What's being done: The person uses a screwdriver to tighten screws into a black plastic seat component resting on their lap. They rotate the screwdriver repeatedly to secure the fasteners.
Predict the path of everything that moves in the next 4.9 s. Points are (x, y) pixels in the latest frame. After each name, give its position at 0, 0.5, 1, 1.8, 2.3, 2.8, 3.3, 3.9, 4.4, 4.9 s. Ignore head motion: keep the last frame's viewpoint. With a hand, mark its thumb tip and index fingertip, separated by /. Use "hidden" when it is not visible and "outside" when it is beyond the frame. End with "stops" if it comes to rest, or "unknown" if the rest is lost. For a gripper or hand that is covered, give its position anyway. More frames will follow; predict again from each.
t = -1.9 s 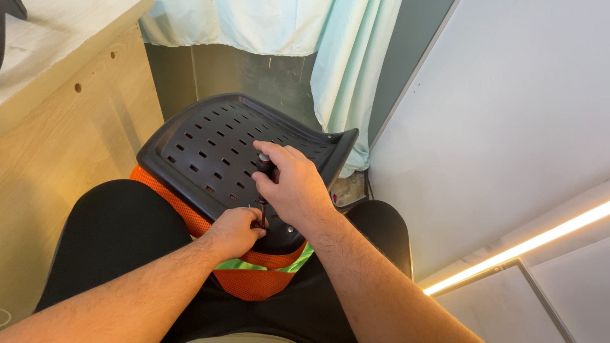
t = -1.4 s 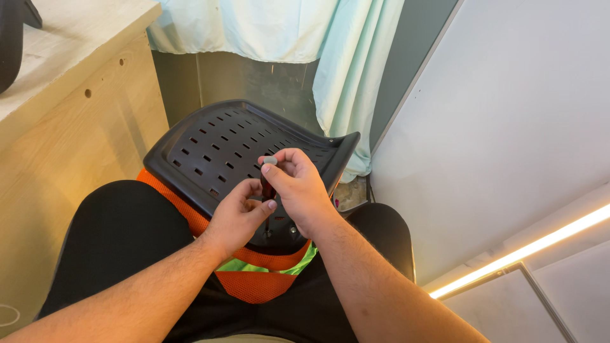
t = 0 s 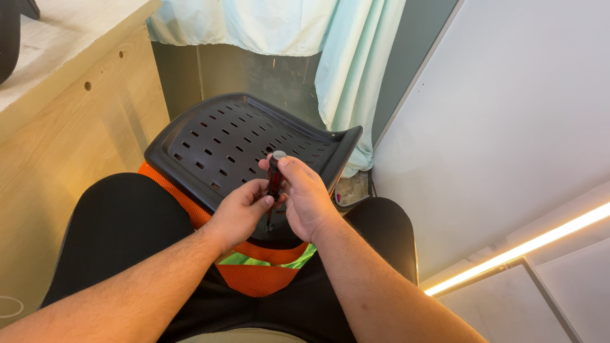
left hand: (273, 197)/(283, 189) (273, 198)/(282, 191) (274, 198)/(282, 191) (273, 198)/(279, 190) (271, 194)/(283, 192) (267, 231)/(263, 230) (270, 192)/(278, 186) (271, 191)/(284, 188) (268, 189)/(281, 188) (272, 194)/(279, 190)
right hand: (286, 160)/(271, 161) (286, 162)/(275, 160) (280, 163)/(275, 159) (279, 160)/(280, 160) (273, 169)/(259, 148) (267, 170)/(254, 144) (277, 158)/(273, 144) (285, 163)/(273, 168) (281, 163)/(273, 162) (274, 170)/(272, 164)

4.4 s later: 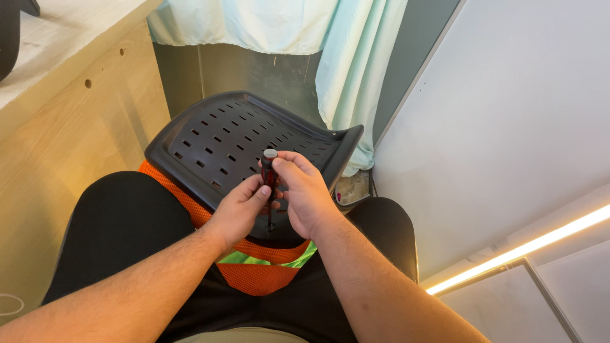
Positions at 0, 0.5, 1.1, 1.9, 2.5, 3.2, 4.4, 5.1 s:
left hand: (267, 186)/(280, 186) (271, 192)/(278, 188) (269, 188)/(275, 187) (277, 200)/(285, 195) (275, 199)/(284, 193) (276, 205)/(274, 191) (272, 200)/(280, 191) (273, 200)/(279, 192)
right hand: (280, 160)/(272, 160) (273, 167)/(271, 161) (279, 163)/(280, 161) (286, 160)/(270, 158) (284, 160)/(271, 159) (276, 158)/(270, 157) (278, 166)/(272, 150) (276, 175)/(261, 157)

